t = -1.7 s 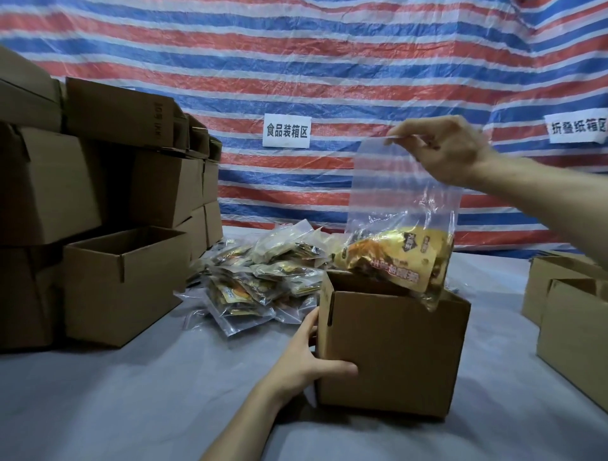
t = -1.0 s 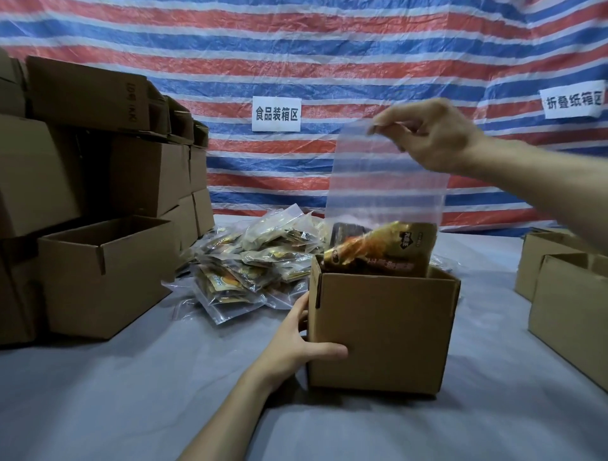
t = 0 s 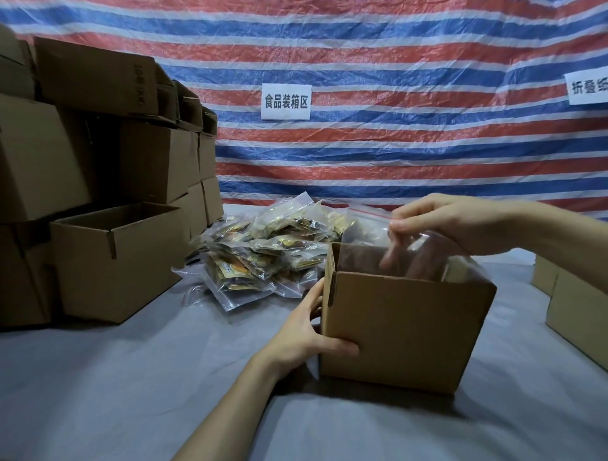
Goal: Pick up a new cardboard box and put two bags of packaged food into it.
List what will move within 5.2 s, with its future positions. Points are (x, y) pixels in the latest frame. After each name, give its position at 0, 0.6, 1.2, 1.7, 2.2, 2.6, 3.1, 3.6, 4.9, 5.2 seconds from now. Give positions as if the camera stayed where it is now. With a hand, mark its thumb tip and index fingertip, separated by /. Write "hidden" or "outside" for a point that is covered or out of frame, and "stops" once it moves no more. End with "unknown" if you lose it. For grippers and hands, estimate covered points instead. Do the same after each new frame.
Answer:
small open cardboard box: (403, 323) (403, 324) (401, 323) (386, 316) (370, 307) stops
clear bag of gold food packets: (404, 252) (392, 272) hidden hidden hidden hidden hidden hidden hidden hidden
clear bag of gold food packets: hidden hidden hidden (477, 282) (477, 282) (477, 282) (494, 297) (491, 300) (507, 307) (507, 304)
left hand: (354, 356)/(340, 284) (355, 357)/(340, 282) (362, 354)/(340, 279) (351, 347)/(332, 289) (343, 337)/(322, 285) stops
right hand: (389, 231)/(392, 251) (379, 275)/(369, 267) unknown

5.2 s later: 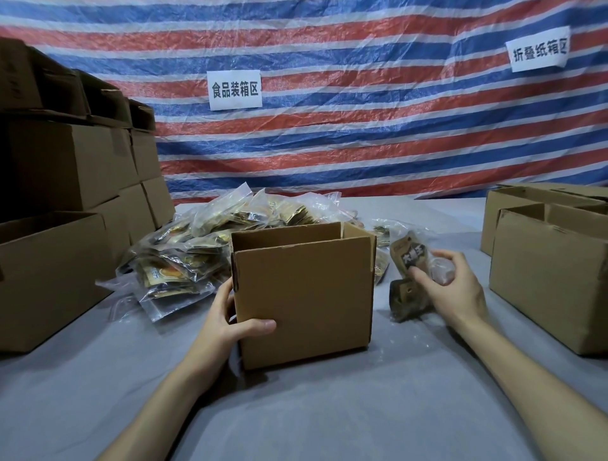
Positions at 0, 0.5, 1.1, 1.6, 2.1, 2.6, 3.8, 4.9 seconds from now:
small open cardboard box: (304, 297) (310, 300) (320, 304) stops
clear bag of gold food packets: (414, 278) (422, 290) (408, 270) (418, 237) (375, 145) (291, 163) (223, 206) (211, 249)
left hand: (273, 335)/(258, 281) (273, 343)/(262, 284) (279, 355)/(268, 280) (281, 351)/(266, 277) (282, 351)/(267, 274) stops
right hand: (411, 268)/(429, 253) (438, 280)/(451, 276) (434, 221)/(435, 222) (432, 172)/(433, 177) (400, 49)/(394, 61) (328, 61)/(322, 68) (326, 210)/(326, 225) (281, 235)/(308, 266)

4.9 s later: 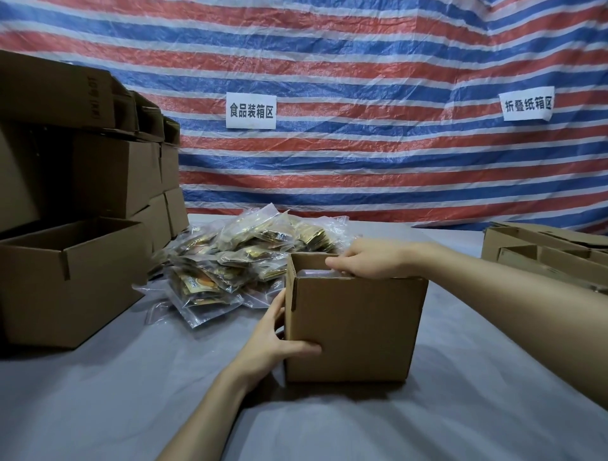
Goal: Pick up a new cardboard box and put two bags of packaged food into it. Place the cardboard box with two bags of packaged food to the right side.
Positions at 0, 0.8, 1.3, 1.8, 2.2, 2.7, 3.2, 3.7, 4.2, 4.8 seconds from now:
small open cardboard box: (353, 321) (355, 325) (364, 320) (456, 329) (495, 309) (468, 279) (459, 262) (478, 260) (484, 255) (480, 259)
clear bag of gold food packets: (321, 273) (332, 271) (340, 270) (439, 272) (479, 270) (461, 247) (451, 234) (482, 236) (492, 240) hidden
left hand: (320, 358)/(305, 292) (319, 361)/(305, 292) (322, 345)/(313, 312) (458, 387)/(388, 307) (507, 358)/(444, 271) (467, 308)/(433, 257) (467, 282)/(432, 247) (468, 282)/(469, 260) (483, 279)/(476, 270) (443, 251)/(447, 259)
right hand: (322, 258)/(342, 287) (320, 259)/(324, 280) (378, 297)/(415, 305) (470, 334)/(487, 323) (507, 250)/(500, 259) (511, 257)/(505, 230) (501, 249)/(500, 229) (497, 252)/(499, 243) (499, 251)/(510, 248) (469, 233)/(472, 223)

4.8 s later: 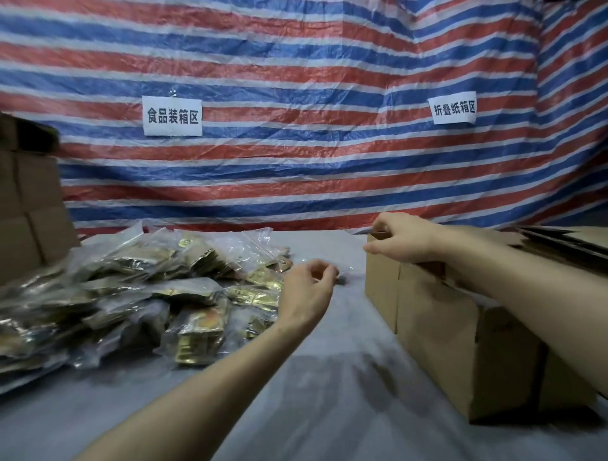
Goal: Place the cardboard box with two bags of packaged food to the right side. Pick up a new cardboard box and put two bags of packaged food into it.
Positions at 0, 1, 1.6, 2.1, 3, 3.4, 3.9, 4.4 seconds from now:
small open cardboard box: hidden outside outside outside (142, 389) (151, 382) (144, 381) (137, 383)
clear bag of gold food packets: (258, 327) (258, 327) (258, 327) (258, 327) (258, 327) (258, 327) (290, 321) (309, 343)
left hand: (330, 268)/(336, 276) outside outside outside outside/(74, 374) outside/(71, 371) outside/(71, 377) outside/(70, 381)
right hand: (357, 244)/(367, 231) outside (3, 323)/outside (55, 281)/(85, 262) (239, 239)/(216, 270) (282, 345)/(296, 303) (282, 335)/(287, 339) (293, 329)/(310, 318)

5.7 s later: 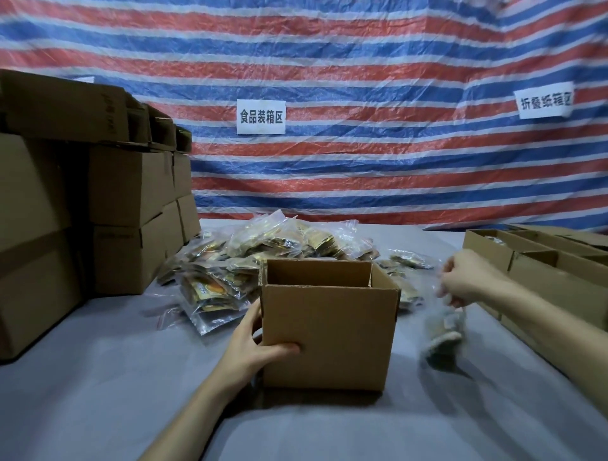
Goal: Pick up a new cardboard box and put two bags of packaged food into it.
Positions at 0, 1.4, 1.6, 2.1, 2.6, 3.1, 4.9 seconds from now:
clear bag of gold food packets: (444, 328) (321, 218) (304, 241) (266, 277) (296, 298) hidden hidden
right hand: (451, 284)/(448, 291) (365, 105)/(360, 117) (345, 144)/(342, 157) (358, 241)/(356, 253) (350, 280)/(345, 285) (323, 294)/(315, 291) (315, 246)/(310, 289)

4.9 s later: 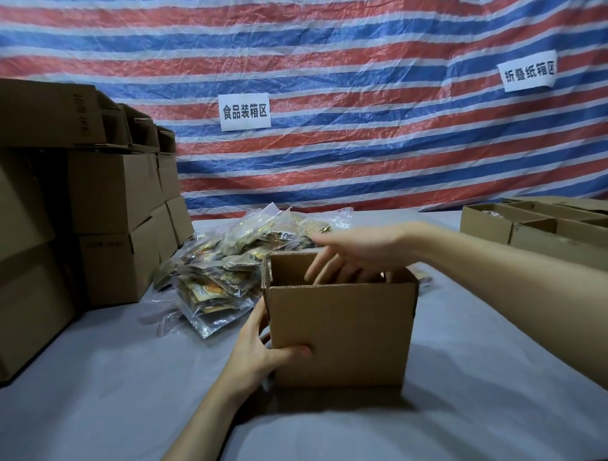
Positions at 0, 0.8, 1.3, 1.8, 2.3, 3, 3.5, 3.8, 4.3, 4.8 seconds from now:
small open cardboard box: (340, 325) (329, 318) (322, 317) (325, 318) (327, 316) (331, 316) (333, 317) stops
clear bag of gold food packets: (422, 278) (422, 278) (426, 282) (421, 283) (419, 313) (423, 321) (427, 300) (417, 258) (389, 213) (352, 174)
left hand: (306, 362)/(290, 307) (299, 357)/(281, 312) (301, 358)/(282, 313) (302, 356)/(284, 313) (304, 354)/(284, 311) (303, 355)/(284, 307) (303, 351)/(284, 303) (304, 354)/(284, 299) (307, 353)/(282, 293) (307, 354)/(282, 292)
right hand: (312, 233)/(312, 279) (388, 305)/(384, 280) (410, 310)/(417, 311) (448, 271)/(448, 280) (436, 308)/(423, 290) (419, 326)/(407, 328) (414, 272)/(404, 266) (413, 197)/(408, 201) (382, 120)/(378, 118) (353, 75)/(350, 69)

